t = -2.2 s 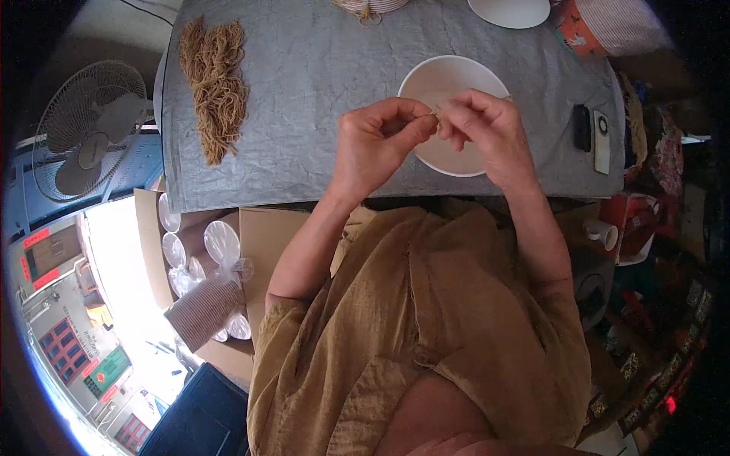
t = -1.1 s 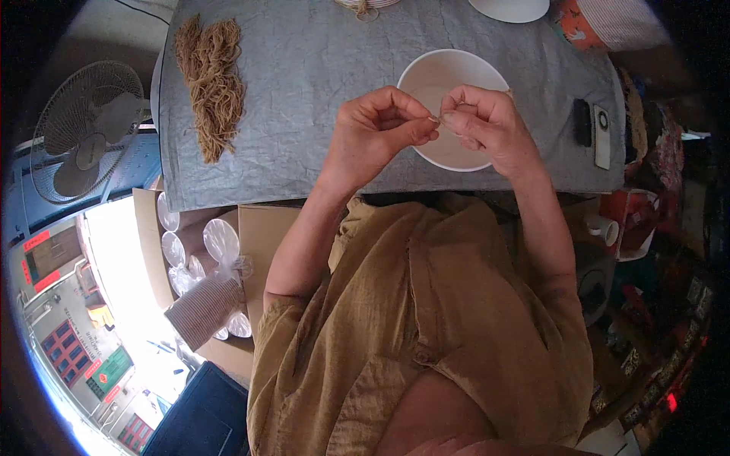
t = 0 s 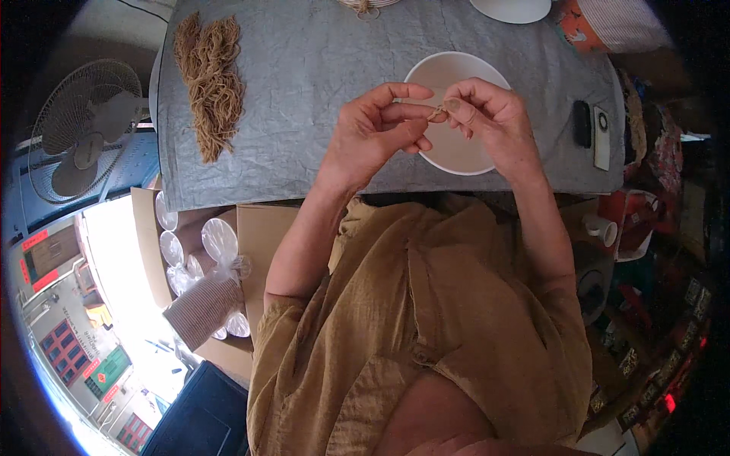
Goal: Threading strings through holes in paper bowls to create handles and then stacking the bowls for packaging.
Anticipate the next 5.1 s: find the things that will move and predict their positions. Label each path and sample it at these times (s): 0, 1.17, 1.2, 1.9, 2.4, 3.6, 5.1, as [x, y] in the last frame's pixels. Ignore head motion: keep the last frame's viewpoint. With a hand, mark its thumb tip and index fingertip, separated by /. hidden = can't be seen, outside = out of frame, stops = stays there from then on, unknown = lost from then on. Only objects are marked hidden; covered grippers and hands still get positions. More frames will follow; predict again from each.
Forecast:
orange printed paper bowl: [457, 109] [457, 109] [457, 109] outside outside hidden outside
piece of jute string: [440, 111] [511, 81] [512, 74] [435, 25] outside hidden hidden
left hand: [422, 120]/[426, 97] [429, 131]/[429, 125] [425, 136]/[425, 129] [339, 74]/[340, 67] [417, 39]/[406, 26] unknown
right hand: [451, 104]/[444, 104] [525, 73]/[516, 75] [527, 69]/[519, 71] unknown

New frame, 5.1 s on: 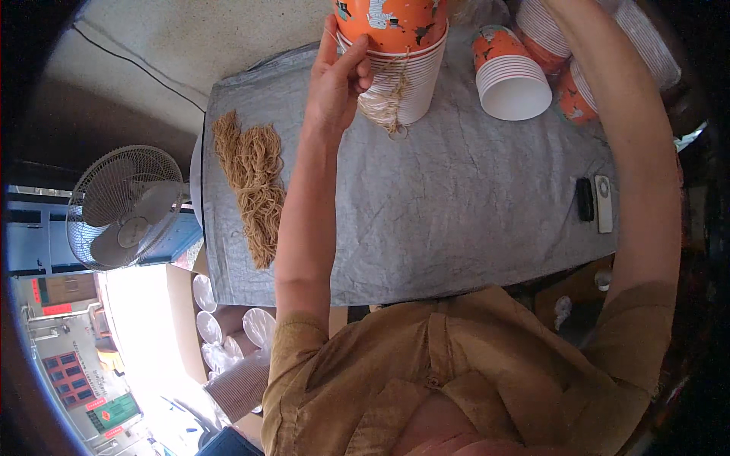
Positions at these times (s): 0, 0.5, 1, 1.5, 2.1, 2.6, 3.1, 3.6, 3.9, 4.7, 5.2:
orange printed paper bowl: [391, 23] [383, 27] [382, 24] [374, 28] [368, 20] [368, 20] [368, 20] hidden hidden hidden hidden
orange printed paper bowl: [516, 97] [516, 97] [516, 97] [516, 97] [516, 97] [497, 95] [513, 106] [478, 184] [449, 201] stops
left hand: [357, 42]/[337, 18] [323, 44]/[322, 25] [340, 41]/[318, 24] [331, 48]/[312, 33] [373, 109]/[376, 109] [467, 99]/[458, 94] [475, 101]/[468, 98] [434, 152]/[431, 153] [379, 188]/[389, 187] [291, 208]/[288, 207] [436, 259]/[444, 258]
right hand: outside outside outside outside [494, 18]/outside [532, 98]/[537, 98] [532, 110]/[539, 111] [494, 221]/[511, 158] [456, 242]/[476, 204] [466, 246]/[468, 241] [458, 268]/[446, 261]

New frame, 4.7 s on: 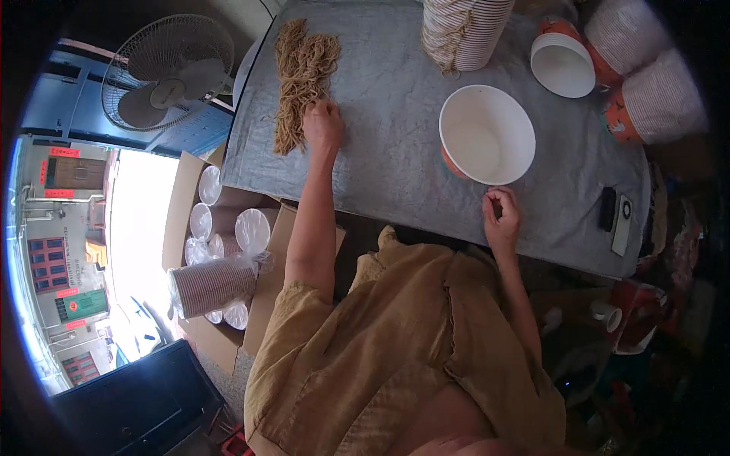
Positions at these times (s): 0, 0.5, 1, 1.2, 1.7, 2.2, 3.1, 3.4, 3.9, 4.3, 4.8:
orange printed paper bowl: [486, 135] [486, 135] [486, 135] [486, 135] [486, 135] [486, 135] [486, 135] [486, 135] [492, 169] [497, 174] [498, 173]
piece of jute string: hidden [425, 159] [474, 197] [474, 188] [477, 188] [463, 197] [493, 209] [516, 211] [507, 212] [495, 217] [494, 217]
left hand: [334, 106]/[331, 105] [458, 192]/[465, 195] [432, 170]/[439, 169] [404, 149]/[410, 147] [398, 148]/[403, 145] [434, 172]/[436, 170] [476, 208]/[481, 208] [471, 188]/[477, 178] [451, 224]/[470, 213] [456, 227]/[472, 215] [458, 226]/[474, 213]
right hand: [488, 199]/[491, 194] [477, 207]/[466, 198] [505, 222]/[499, 230] [531, 227]/[524, 234] [550, 230]/[541, 237] [541, 219]/[547, 204] [502, 212]/[499, 211] [528, 212]/[524, 212] [517, 211]/[517, 214] [501, 214]/[503, 218] [503, 216]/[506, 219]

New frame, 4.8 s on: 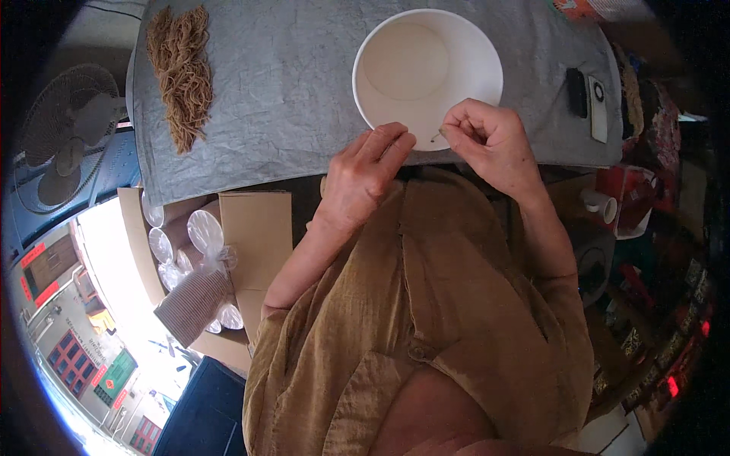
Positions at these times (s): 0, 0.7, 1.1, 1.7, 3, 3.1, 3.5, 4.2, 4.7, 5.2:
orange printed paper bowl: [427, 79] [431, 64] [429, 63] [400, 32] [419, 67] [416, 67] [421, 70] [340, 15] stops
piece of jute string: [438, 135] [438, 124] [441, 123] [427, 76] [447, 44] [446, 44] [446, 49] [405, 71] [417, 99] [417, 102]
left hand: [395, 158]/[409, 137] [416, 140]/[428, 122] [410, 139]/[429, 128] [408, 67]/[409, 61] [426, 55]/[432, 54] [424, 52]/[428, 52] [419, 51]/[426, 48] [365, 65]/[375, 51] [401, 102]/[409, 83] [405, 104]/[409, 95]
right hand: [449, 130]/[453, 132] [448, 122]/[452, 124] [447, 120]/[452, 123] [458, 62]/[453, 36] [447, 59]/[455, 52] [448, 61]/[456, 53] [441, 66]/[460, 55] [426, 88]/[430, 86] [437, 103]/[421, 105] [424, 104]/[419, 113]

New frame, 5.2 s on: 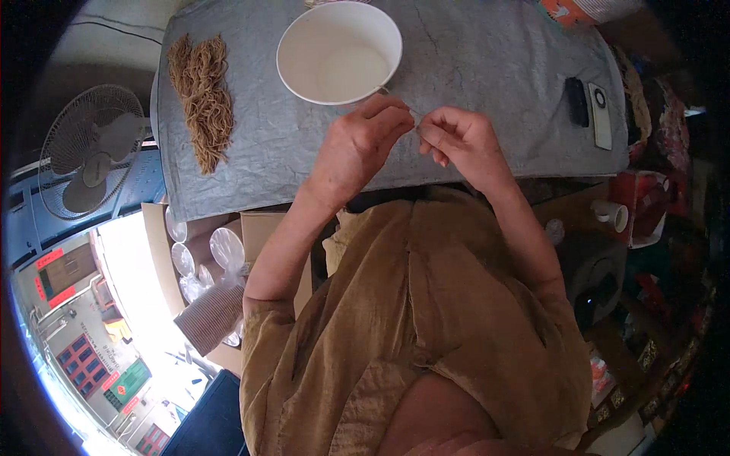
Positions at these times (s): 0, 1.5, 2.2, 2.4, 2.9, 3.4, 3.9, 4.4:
piece of jute string: [416, 127] [417, 79] [409, 84] [411, 86] [409, 92] [404, 91] [395, 92] hidden
left hand: [404, 129]/[407, 121] [398, 86]/[411, 93] [394, 95]/[397, 95] [393, 95]/[395, 95] [393, 98]/[398, 95] [394, 97]/[391, 87] [383, 95]/[380, 86] [382, 84]/[385, 80]
right hand: [423, 128]/[420, 136] [428, 70]/[429, 74] [420, 65]/[414, 70] [423, 72]/[419, 75] [414, 72]/[408, 74] [408, 75]/[404, 82] [410, 66]/[406, 72] [408, 94]/[405, 81]

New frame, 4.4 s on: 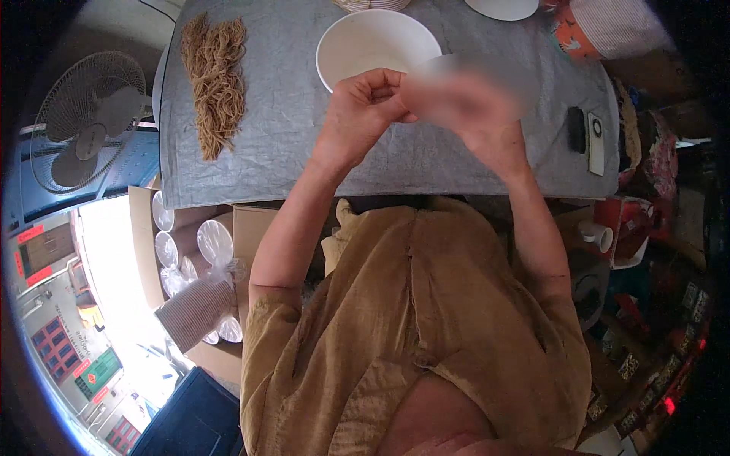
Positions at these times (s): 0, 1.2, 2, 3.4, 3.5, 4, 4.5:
left hand: [416, 92]/[417, 88] [423, 98]/[425, 89] [419, 93]/[422, 97] [427, 103]/[426, 100] stops
right hand: [439, 105]/[439, 92] [436, 102]/[436, 101] [433, 104]/[434, 93] [440, 92]/[437, 103] [441, 93]/[437, 103] [448, 88]/[441, 91] [442, 104]/[435, 101]

